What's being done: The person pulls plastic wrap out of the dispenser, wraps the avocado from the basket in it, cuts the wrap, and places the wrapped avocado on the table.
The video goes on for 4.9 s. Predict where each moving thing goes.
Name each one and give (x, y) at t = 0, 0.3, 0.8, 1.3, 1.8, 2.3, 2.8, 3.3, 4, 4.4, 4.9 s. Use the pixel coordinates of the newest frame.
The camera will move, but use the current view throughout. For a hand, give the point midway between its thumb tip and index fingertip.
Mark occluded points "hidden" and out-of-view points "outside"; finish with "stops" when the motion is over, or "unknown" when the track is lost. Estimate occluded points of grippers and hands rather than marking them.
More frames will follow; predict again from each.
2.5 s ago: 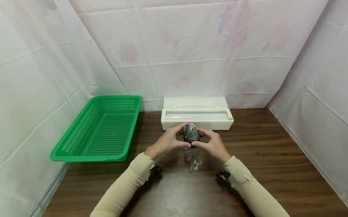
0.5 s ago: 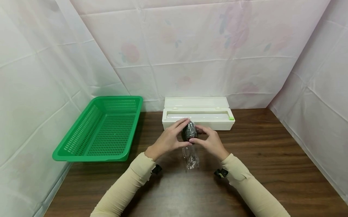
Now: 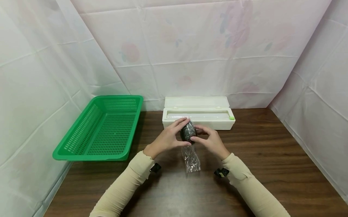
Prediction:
avocado in plastic wrap: (188, 133) (189, 133) (189, 132) (189, 132) (188, 131) (185, 128) (183, 125) (183, 125) (187, 132) (190, 136) (192, 138)
left hand: (186, 133) (184, 133) (183, 133) (183, 132) (184, 130) (179, 127) (177, 123) (176, 123) (181, 129) (184, 133) (186, 136)
right hand: (188, 133) (189, 134) (190, 133) (190, 133) (189, 132) (189, 144) (185, 158) (188, 158) (197, 143) (196, 140) (196, 137)

